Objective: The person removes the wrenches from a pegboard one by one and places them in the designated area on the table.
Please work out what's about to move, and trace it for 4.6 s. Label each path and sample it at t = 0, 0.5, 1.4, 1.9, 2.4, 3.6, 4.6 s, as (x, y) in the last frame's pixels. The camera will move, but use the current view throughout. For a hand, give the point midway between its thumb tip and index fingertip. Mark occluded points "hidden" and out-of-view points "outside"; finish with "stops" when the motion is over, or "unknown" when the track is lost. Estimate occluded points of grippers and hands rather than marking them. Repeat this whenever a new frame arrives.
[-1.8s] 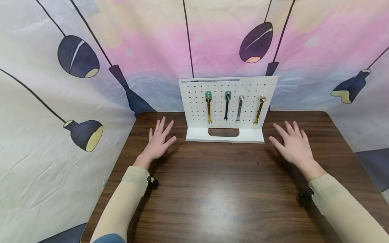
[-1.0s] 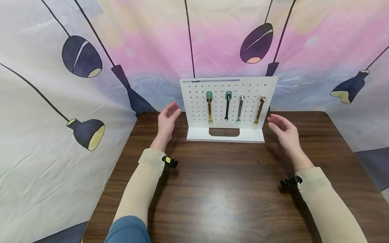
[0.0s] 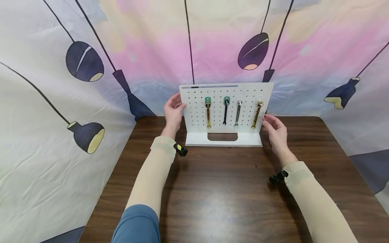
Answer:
gold wrench: (257, 115) (257, 115) (256, 116) (257, 118) (258, 120) (259, 122) (245, 133)
right hand: (260, 118) (257, 118) (252, 117) (252, 118) (253, 121) (253, 123) (239, 133)

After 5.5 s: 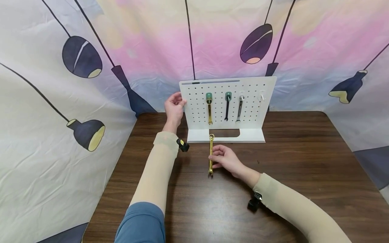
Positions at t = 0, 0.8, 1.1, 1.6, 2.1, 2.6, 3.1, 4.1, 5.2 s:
gold wrench: (211, 155) (201, 159) (202, 158) (202, 161) stops
right hand: (205, 155) (195, 158) (195, 159) (196, 161) (197, 161) (197, 162) (197, 162) (206, 157) (239, 128)

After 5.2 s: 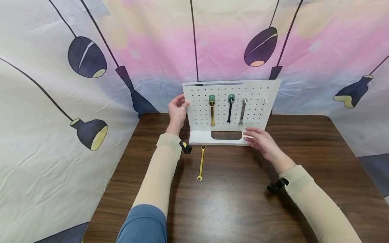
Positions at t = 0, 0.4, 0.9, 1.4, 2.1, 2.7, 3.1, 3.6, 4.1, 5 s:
silver wrench: (243, 111) (243, 111) (243, 111) (242, 112) (238, 113) (239, 116) (242, 118) (244, 120) (246, 122) (246, 123)
right hand: (242, 131) (244, 119) (241, 114) (242, 112) (240, 110) (238, 113) (237, 117) (239, 120) (242, 122) (242, 123)

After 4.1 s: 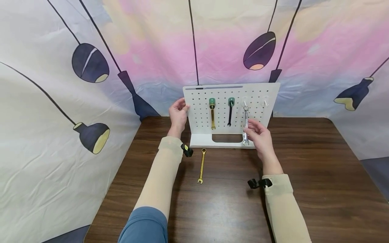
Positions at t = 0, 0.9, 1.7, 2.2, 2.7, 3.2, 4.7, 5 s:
silver wrench: (246, 125) (246, 126) (248, 124) (246, 127) (230, 140) (223, 149) (211, 163) (211, 164)
right hand: (242, 124) (242, 125) (244, 123) (241, 127) (224, 139) (217, 148) (206, 162) (206, 163)

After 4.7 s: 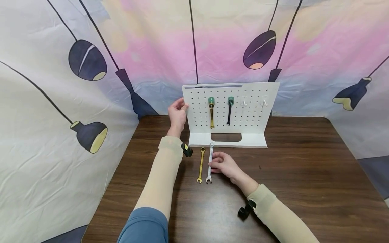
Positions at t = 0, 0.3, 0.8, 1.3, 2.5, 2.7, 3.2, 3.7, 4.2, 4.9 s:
right hand: (205, 161) (205, 162) (205, 164) (204, 164) (205, 165) (205, 165) (205, 166) (204, 166) (205, 164) (216, 138)

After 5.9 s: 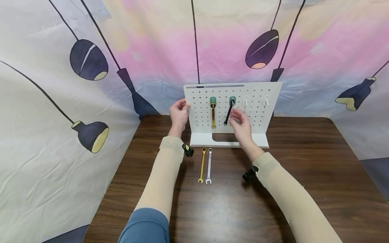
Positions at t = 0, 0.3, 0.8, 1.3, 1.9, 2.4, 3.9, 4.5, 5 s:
purple wrench: (229, 113) (227, 113) (228, 117) (232, 120) (232, 122) (233, 122) (234, 126) (230, 137) (225, 151)
right hand: (227, 114) (224, 113) (224, 116) (226, 119) (227, 121) (228, 123) (227, 129) (224, 139) (219, 153)

